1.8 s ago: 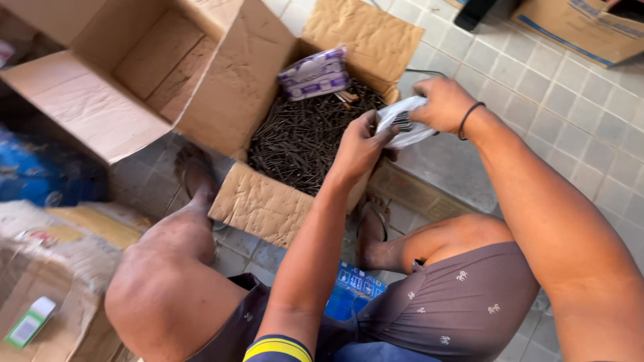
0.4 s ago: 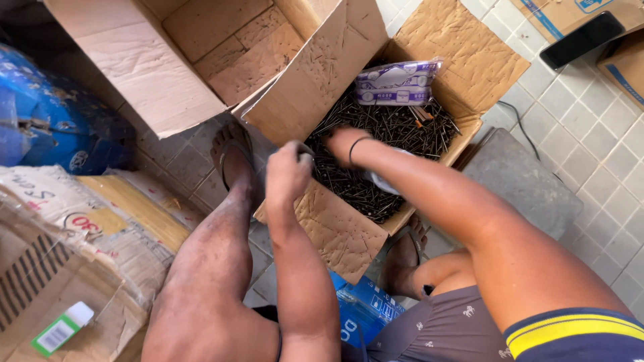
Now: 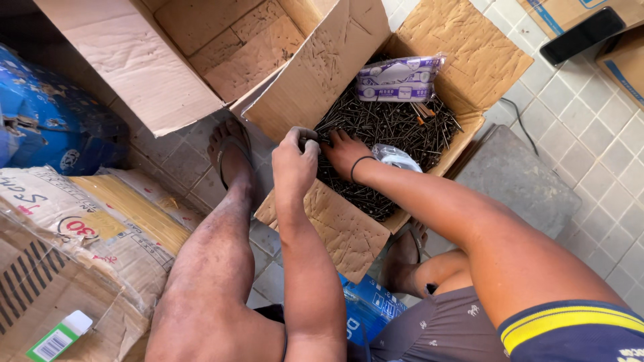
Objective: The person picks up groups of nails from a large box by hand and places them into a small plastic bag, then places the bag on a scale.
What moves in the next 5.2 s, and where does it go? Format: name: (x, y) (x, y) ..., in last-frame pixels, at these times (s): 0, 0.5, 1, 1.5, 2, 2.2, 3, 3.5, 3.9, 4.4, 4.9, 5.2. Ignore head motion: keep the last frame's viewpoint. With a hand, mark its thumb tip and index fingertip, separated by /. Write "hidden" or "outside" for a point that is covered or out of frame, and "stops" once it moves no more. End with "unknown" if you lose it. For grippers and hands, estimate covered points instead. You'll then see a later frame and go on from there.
bunch of dark nails: hidden hidden hidden (341, 137) (361, 116) (362, 118) (352, 120) (361, 119) (359, 110) (369, 113) (365, 155) (376, 150)
left hand: (310, 151)/(316, 142) (318, 143)/(318, 139) (314, 139)/(315, 136) (318, 136)/(320, 135) (323, 121)/(345, 120) (324, 113)/(347, 105) (335, 102)/(335, 86) (348, 104)/(349, 84) (335, 99)/(333, 78) (351, 92)/(351, 96) (385, 102)/(403, 120) (401, 119)/(410, 123)
right hand: (331, 163)/(320, 147) (333, 164)/(324, 154) (334, 161)/(332, 158) (350, 154)/(347, 144) (352, 121)/(350, 117) (356, 114)/(351, 110) (340, 144)/(350, 115) (344, 139)/(363, 143) (350, 128)/(355, 141) (359, 133)/(364, 136) (354, 177)/(355, 174) (349, 175)/(352, 166)

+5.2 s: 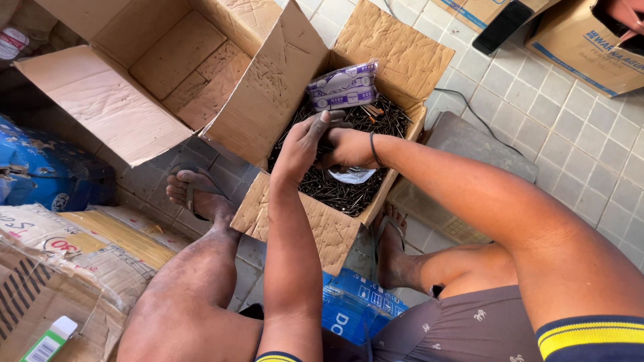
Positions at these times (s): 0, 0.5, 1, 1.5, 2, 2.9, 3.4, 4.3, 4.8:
bunch of dark nails: (324, 147) (329, 146) (325, 149) (319, 144) (312, 139) (341, 148) (348, 156) (351, 165) hidden
left hand: (334, 115)/(347, 118) (325, 122)/(340, 128) (327, 135)/(328, 142) (324, 132)/(330, 137) (306, 127)/(316, 128) (323, 154)/(318, 151) (335, 161)/(330, 158) (344, 169)/(339, 165) (348, 168)/(340, 163)
right hand: (308, 174)/(310, 166) (324, 170)/(328, 158) (336, 158)/(338, 152) (336, 157)/(329, 143) (318, 147)/(320, 142) (328, 156)/(335, 153) (349, 166)/(350, 162) (364, 163)/(371, 165) (350, 162)/(358, 167)

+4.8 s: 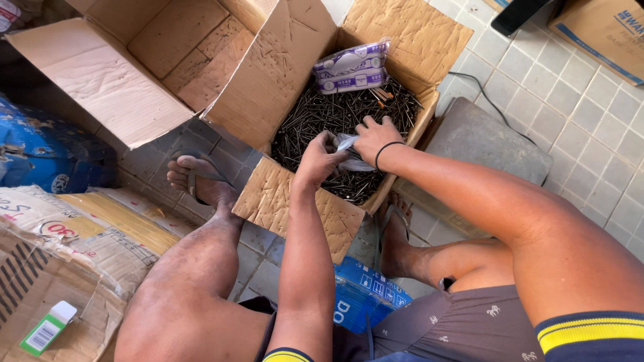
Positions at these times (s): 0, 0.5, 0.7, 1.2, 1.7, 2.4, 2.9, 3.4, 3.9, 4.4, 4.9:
left hand: (353, 156)/(344, 150) (296, 124)/(300, 132) (277, 126)/(279, 131) (268, 126)/(272, 130) (268, 127)/(274, 130) (269, 125)/(275, 129) (283, 113)/(285, 110) (301, 114)/(303, 105) (312, 114)/(306, 104) (318, 117)/(317, 111) (315, 116)/(304, 118)
right hand: (355, 149)/(363, 154) (329, 114)/(330, 106) (310, 140)/(300, 122) (294, 163)/(290, 162) (284, 166)/(286, 161) (290, 158)/(296, 160) (309, 127)/(306, 120) (306, 111)/(307, 116) (308, 99)/(312, 101) (315, 113)/(314, 115) (314, 130)/(311, 128)

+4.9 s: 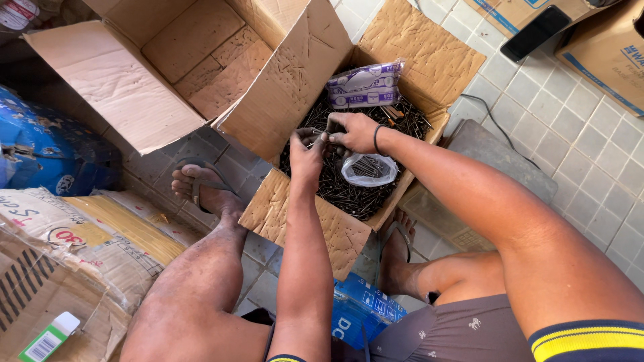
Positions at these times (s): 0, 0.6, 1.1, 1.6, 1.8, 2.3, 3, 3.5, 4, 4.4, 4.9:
bunch of dark nails: (320, 138) (325, 141) (321, 146) (323, 148) (324, 148) (366, 154) (356, 163) (362, 162) hidden hidden hidden
left hand: (326, 130)/(314, 130) (314, 121)/(322, 140) (303, 117)/(332, 119) (312, 116)/(334, 115) (317, 117)/(335, 118) (355, 168)/(341, 172) (349, 166)/(351, 177) (355, 170)/(355, 180) (355, 170)/(357, 179) stops
right hand: (325, 143)/(322, 141) (335, 154)/(332, 148) (315, 161)/(327, 162) (317, 168)/(313, 169) (330, 161)/(327, 168) (358, 163)/(361, 158) (357, 168)/(354, 163) (375, 166)/(370, 165) (378, 155)/(371, 149) (372, 170)/(367, 158) (365, 170)/(358, 155)

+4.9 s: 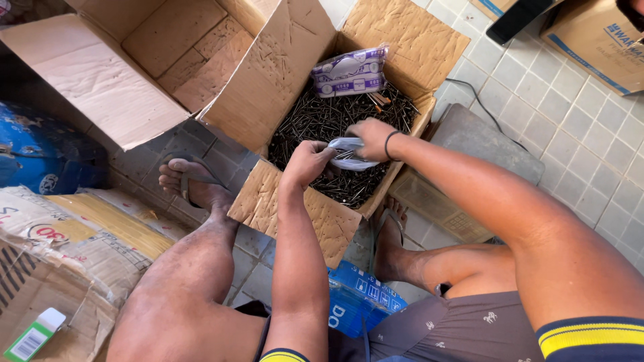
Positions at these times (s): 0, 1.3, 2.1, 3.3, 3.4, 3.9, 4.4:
bunch of dark nails: hidden hidden hidden (304, 123) (308, 119) (335, 126) (329, 137)
left hand: (339, 156)/(343, 163) (280, 126)/(286, 140) (269, 125)/(274, 136) (274, 117)/(277, 126) (271, 115)/(277, 124) (299, 118)/(330, 98) (289, 115)/(305, 110)
right hand: (351, 158)/(344, 143) (309, 127)/(307, 116) (291, 140)/(286, 129) (308, 118)/(305, 116) (311, 114)/(308, 112) (342, 125)/(349, 115) (336, 159)/(335, 127)

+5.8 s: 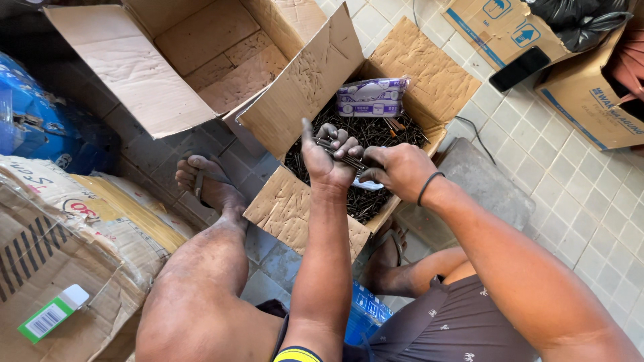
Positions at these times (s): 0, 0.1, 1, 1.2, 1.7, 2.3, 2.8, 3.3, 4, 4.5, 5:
small clear plastic bag: (368, 183) (368, 183) (368, 183) (368, 183) (368, 183) (368, 183) (368, 183) (363, 167) (371, 172) stops
bunch of dark nails: (340, 153) (342, 153) (372, 153) (358, 160) (361, 153) (362, 149) (369, 142) (368, 167) (367, 173) hidden hidden
left hand: (304, 124)/(333, 141) (309, 121)/(333, 136) (338, 120)/(350, 118) (324, 119)/(336, 119) (346, 119)/(358, 125) (352, 121)/(363, 122) (342, 121)/(346, 119) (355, 162)/(354, 166) (361, 175)/(358, 177) (360, 175)/(352, 172) (360, 178)/(344, 176)
right hand: (363, 179)/(365, 167) (359, 177)/(364, 165) (407, 116)/(362, 127) (354, 150)/(363, 130) (361, 168)/(360, 165) (354, 164)/(356, 165) (366, 155)/(368, 152) (367, 178)/(365, 172) (370, 183)/(371, 171) (368, 184)/(364, 185) (378, 177)/(377, 173)

